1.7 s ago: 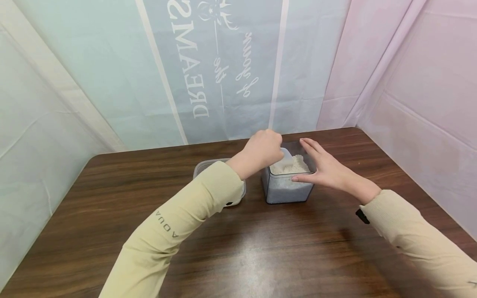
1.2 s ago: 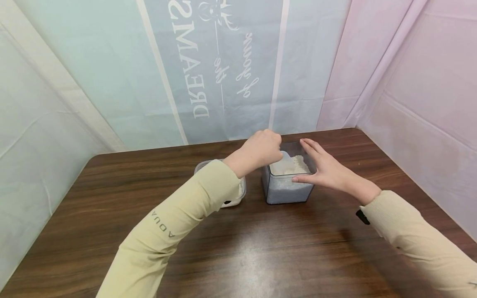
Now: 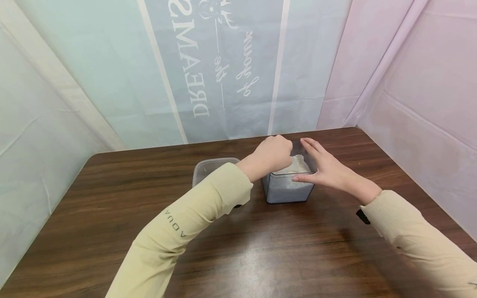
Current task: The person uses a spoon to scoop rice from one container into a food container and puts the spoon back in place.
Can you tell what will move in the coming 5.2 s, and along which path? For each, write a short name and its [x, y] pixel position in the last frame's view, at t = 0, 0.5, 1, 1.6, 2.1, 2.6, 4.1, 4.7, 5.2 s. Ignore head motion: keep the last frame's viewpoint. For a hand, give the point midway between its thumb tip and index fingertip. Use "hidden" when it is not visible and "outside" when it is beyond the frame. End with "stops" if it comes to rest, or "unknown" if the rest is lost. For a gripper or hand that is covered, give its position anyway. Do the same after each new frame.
left hand: [289, 160] [292, 159] [294, 156] [299, 163] [294, 163] [292, 158] [281, 155] [279, 154] [276, 153]

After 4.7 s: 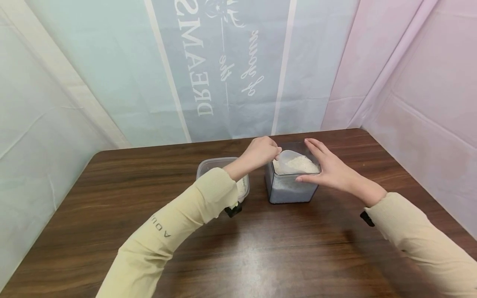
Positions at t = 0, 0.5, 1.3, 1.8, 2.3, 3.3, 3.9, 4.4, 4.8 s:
translucent plastic scoop: [293, 160] [293, 159] [293, 159] [292, 156] [290, 152] [278, 148] [268, 149] [260, 151] [253, 154]
left hand: [284, 155] [281, 154] [276, 151] [273, 150] [270, 147] [256, 145] [246, 147] [238, 150] [231, 153]

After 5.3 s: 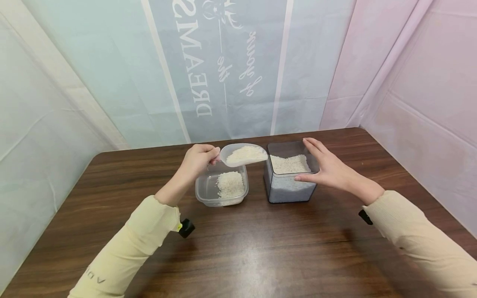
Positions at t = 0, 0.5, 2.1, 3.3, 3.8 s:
translucent plastic scoop: [243, 155] [232, 156] [204, 163] [190, 168] [188, 168]
left hand: [220, 155] [210, 156] [182, 165] [168, 169] [166, 169]

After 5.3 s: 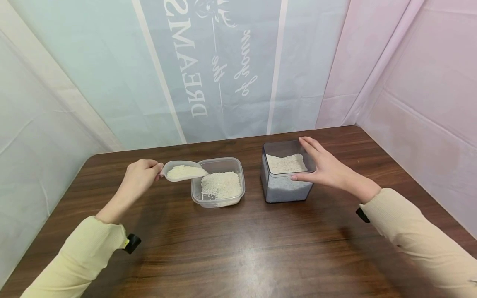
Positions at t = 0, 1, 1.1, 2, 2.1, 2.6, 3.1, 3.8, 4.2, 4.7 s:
translucent plastic scoop: [183, 171] [184, 170] [185, 170] [190, 162] [192, 159] [200, 152] [209, 148] [223, 139] [230, 136] [238, 134]
left hand: [161, 170] [164, 167] [164, 166] [169, 158] [171, 156] [178, 149] [187, 143] [201, 135] [210, 131] [218, 130]

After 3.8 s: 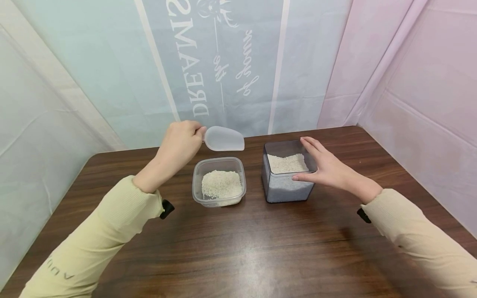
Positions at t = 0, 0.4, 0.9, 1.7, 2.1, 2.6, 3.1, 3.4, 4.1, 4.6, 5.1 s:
translucent plastic scoop: [224, 139] [231, 136] [239, 134] [252, 135] [257, 136] [264, 141] [269, 143] [271, 143] [277, 144] [281, 146] [283, 148]
left hand: [203, 134] [212, 131] [220, 129] [235, 127] [244, 130] [253, 133] [255, 138] [258, 138] [268, 138] [276, 135] [280, 136]

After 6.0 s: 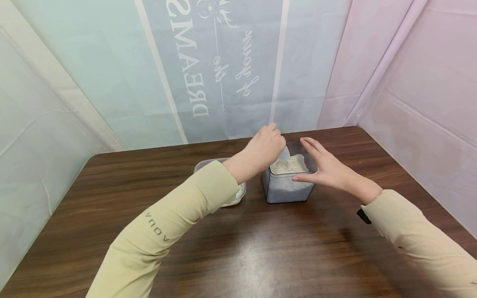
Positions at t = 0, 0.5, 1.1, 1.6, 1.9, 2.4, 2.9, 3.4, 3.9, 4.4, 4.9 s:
left hand: [281, 145] [281, 149] [281, 149] [284, 151] [285, 153] [287, 157] [286, 157] [284, 155] [286, 150] [285, 150] [282, 151]

